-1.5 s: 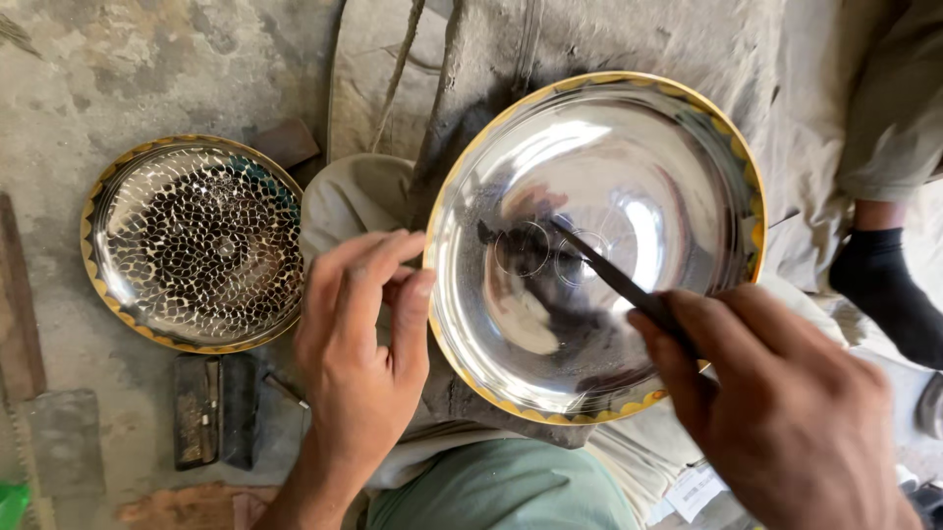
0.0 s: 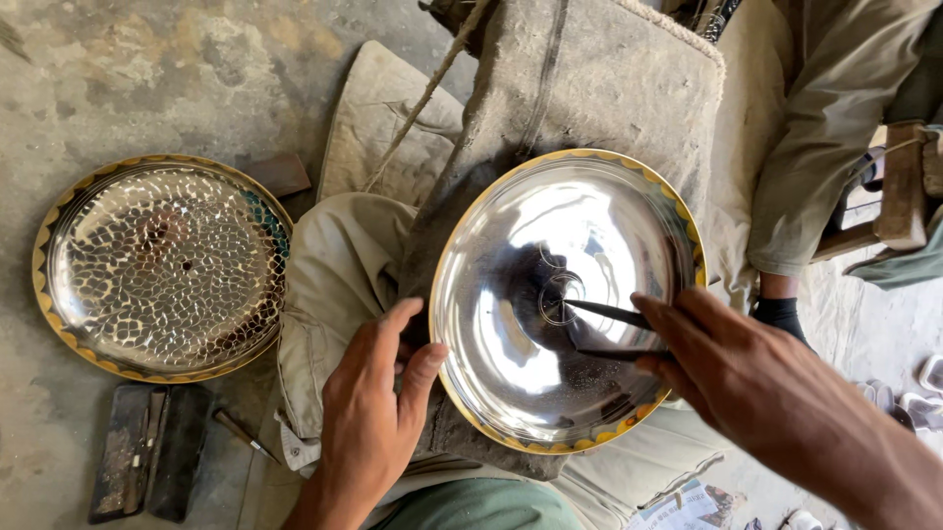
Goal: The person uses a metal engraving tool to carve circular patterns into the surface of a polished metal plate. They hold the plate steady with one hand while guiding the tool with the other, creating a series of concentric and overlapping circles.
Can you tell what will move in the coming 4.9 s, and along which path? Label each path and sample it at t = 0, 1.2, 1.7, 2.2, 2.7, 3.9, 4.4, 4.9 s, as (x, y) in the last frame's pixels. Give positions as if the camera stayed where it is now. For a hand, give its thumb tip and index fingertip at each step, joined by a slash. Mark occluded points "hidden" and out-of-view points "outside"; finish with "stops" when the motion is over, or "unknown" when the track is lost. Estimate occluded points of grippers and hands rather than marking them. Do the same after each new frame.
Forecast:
smooth polished steel plate with yellow rim: (569, 300) (566, 300) (552, 306) (529, 299) (563, 296) (575, 304) stops
dark metal divider engraving tool: (637, 321) (749, 335) (780, 396) (689, 356) (560, 285) (576, 293) stops
left hand: (440, 346)/(413, 304) (518, 331)/(503, 285) (427, 245)/(401, 202) (413, 373)/(342, 315) (433, 300)/(430, 244) (448, 348)/(473, 294) (446, 342)/(466, 287) (432, 321)/(445, 266)
right hand: (645, 373)/(643, 313) (744, 356)/(781, 333) (778, 416)/(836, 383) (758, 314)/(725, 304) (684, 232)/(619, 289) (651, 282)/(607, 334) (635, 293)/(603, 341) (616, 303)/(599, 342)

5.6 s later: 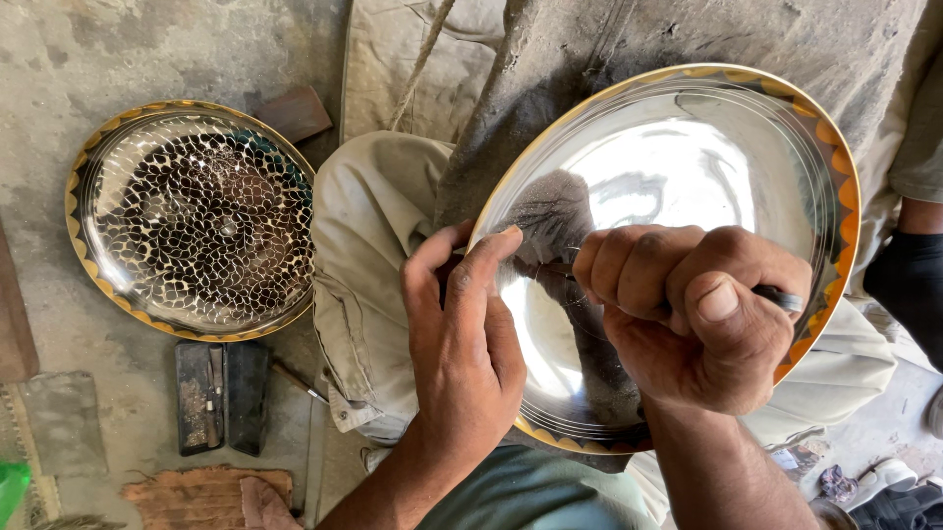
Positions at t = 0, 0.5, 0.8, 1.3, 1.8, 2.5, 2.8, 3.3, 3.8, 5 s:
smooth polished steel plate with yellow rim: (662, 258) (668, 252) (666, 249) (640, 228) (619, 228) (643, 252) (649, 255) (654, 255) (655, 256) (599, 271)
dark metal divider engraving tool: (660, 280) (676, 273) (783, 328) (758, 407) (745, 393) (694, 367) (687, 372) (688, 371) (704, 352) (786, 372)
left hand: (489, 291)/(503, 233) (496, 274)/(506, 217) (501, 193)/(477, 135) (504, 318)/(468, 264) (469, 250)/(437, 192) (624, 330)/(573, 256) (624, 338)/(580, 264) (627, 342)/(584, 266) (633, 346)/(585, 271) (614, 336)/(632, 250)
right hand: (712, 293)/(688, 325) (761, 264)/(707, 304) outside/(871, 353) (878, 422)/(825, 379) (768, 407)/(750, 356) (691, 390)/(717, 352) (693, 400)/(718, 357) (696, 404)/(716, 360) (702, 367)/(700, 349) (763, 398)/(798, 336)

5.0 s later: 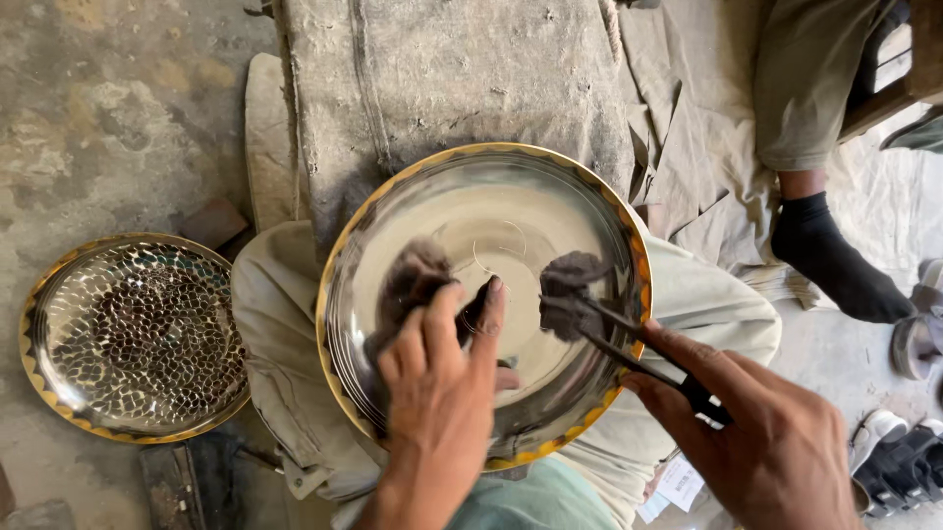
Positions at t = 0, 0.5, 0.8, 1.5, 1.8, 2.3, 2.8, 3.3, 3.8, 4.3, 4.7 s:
smooth polished steel plate with yellow rim: (483, 305) (466, 300) (467, 313) (466, 323) (466, 316) (467, 305) (472, 308) (472, 307) (471, 300) (499, 290) (520, 285)
dark metal divider engraving tool: (654, 361) (607, 309) (580, 305) (580, 322) (579, 308) (607, 356) (604, 361) (604, 363) (562, 347) (598, 310) (625, 316)
left hand: (515, 361)/(503, 281) (546, 322)/(479, 255) (544, 315)/(484, 261) (549, 332)/(488, 275) (521, 363)/(486, 269) (547, 346)/(491, 264) (546, 352)/(496, 272) (546, 354)/(495, 273) (356, 340)/(281, 313) (390, 305)/(350, 266) (416, 289)/(385, 245)
right hand: (642, 388)/(657, 325) (614, 348)/(604, 285) (608, 341)/(580, 281) (614, 372)/(586, 303) (613, 350)/(588, 287) (607, 393)/(608, 312) (608, 393)/(609, 319) (604, 393)/(603, 324) (593, 402)/(578, 358) (674, 345)/(654, 328) (658, 343)/(620, 315)

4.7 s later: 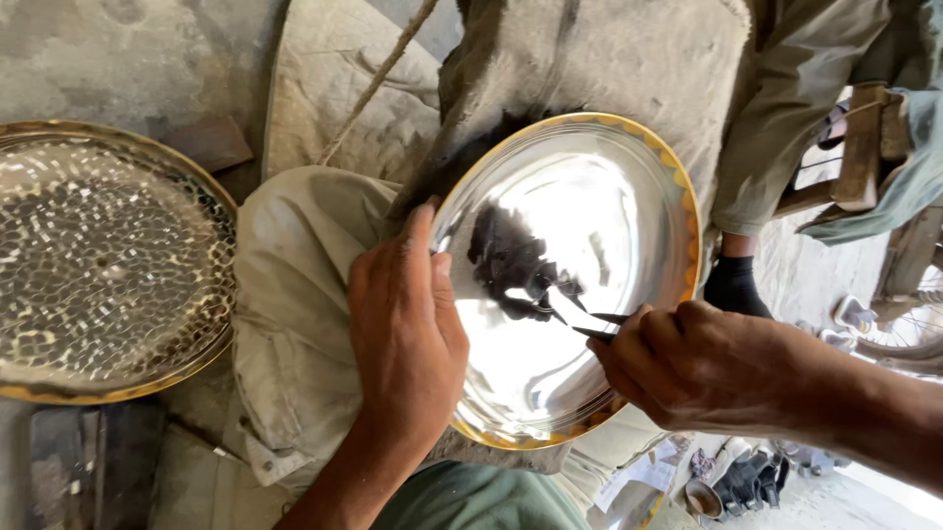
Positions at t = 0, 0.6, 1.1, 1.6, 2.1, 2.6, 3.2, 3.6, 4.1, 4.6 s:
smooth polished steel plate with yellow rim: (561, 280) (566, 271) (528, 284) (503, 293) (505, 294) (505, 284) (538, 284) (506, 300) (499, 311) (500, 310)
dark metal divider engraving tool: (616, 327) (621, 316) (620, 354) (602, 370) (584, 369) (604, 379) (627, 391) (602, 398) (594, 401) (591, 403)
left hand: (445, 262)/(424, 208) (447, 260)/(427, 203) (580, 375)/(546, 294) (549, 374)/(526, 296) (548, 374)/(525, 298) (531, 376)/(528, 289) (393, 304)/(377, 220) (522, 392)/(501, 312) (532, 384)/(511, 297) (535, 386)/(513, 297)
right hand: (642, 356)/(612, 325) (645, 348)/(672, 341) (655, 398)/(625, 339) (607, 403)/(595, 343) (617, 420)/(592, 359) (612, 373)/(588, 327) (621, 415)/(626, 377) (588, 425)/(609, 364) (581, 427)/(601, 367) (580, 430)/(596, 366)

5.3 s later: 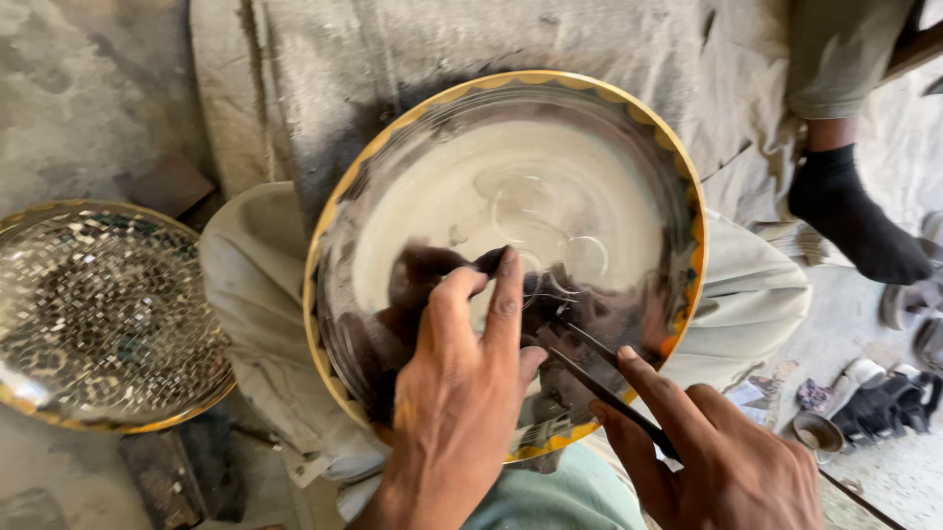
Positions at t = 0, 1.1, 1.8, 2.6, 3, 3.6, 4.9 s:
smooth polished steel plate with yellow rim: (505, 266) (514, 275) (534, 277) (550, 270) (553, 267) (554, 259) (476, 272)
dark metal divider engraving tool: (616, 386) (601, 391) (572, 360) (615, 343) (612, 322) (667, 333) (610, 362)
left hand: (538, 356)/(504, 250) (548, 371)/(513, 266) (401, 298)/(352, 230) (430, 287)/(386, 209) (431, 281)/(391, 203) (434, 286)/(391, 205) (515, 366)/(465, 298)
right hand: (600, 416)/(625, 341) (586, 430)/(623, 368) (607, 404)/(587, 358) (656, 388)/(610, 342) (677, 370)/(613, 327) (670, 317)/(734, 367) (599, 394)/(615, 329)

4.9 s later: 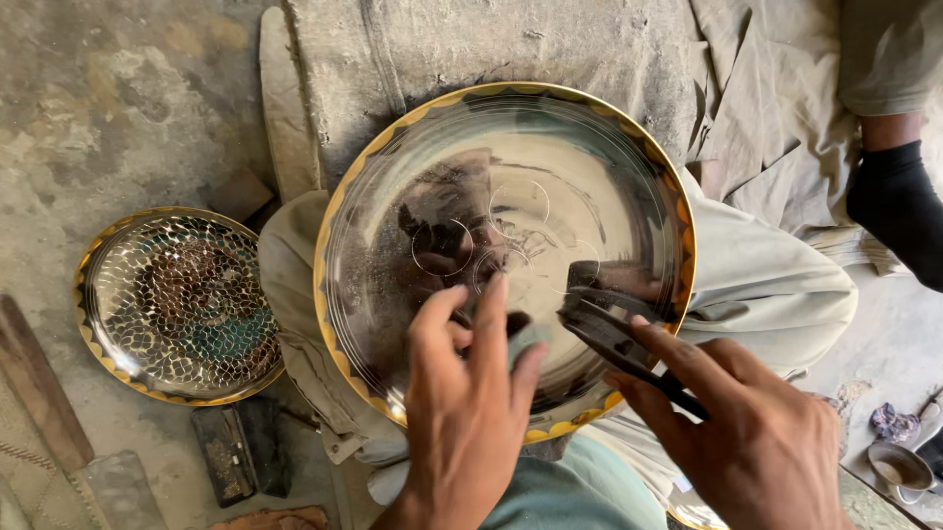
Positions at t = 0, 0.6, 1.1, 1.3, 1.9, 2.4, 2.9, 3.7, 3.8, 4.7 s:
smooth polished steel plate with yellow rim: (504, 262) (505, 280) (507, 283) (507, 280) (522, 281) (527, 283) (528, 287) (539, 276) stops
dark metal divider engraving tool: (639, 355) (626, 377) (609, 379) (608, 362) (612, 404) (610, 400) (598, 398) (638, 384) (655, 378) (655, 331)
left hand: (541, 353)/(492, 285) (559, 359)/(512, 288) (560, 372)/(513, 292) (554, 373)/(515, 289) (548, 373)/(525, 279) (554, 382)/(530, 281) (554, 387)/(532, 288) (427, 283)/(359, 225) (430, 283)/(362, 223) (436, 281)/(376, 219)
right hand: (629, 387)/(644, 322) (623, 414)/(639, 343) (605, 421)/(627, 351) (612, 408)/(628, 345) (591, 433)/(633, 373) (589, 432)/(631, 375) (587, 450)/(624, 388) (681, 448)/(645, 415) (705, 450)/(667, 416) (694, 373)/(654, 319)

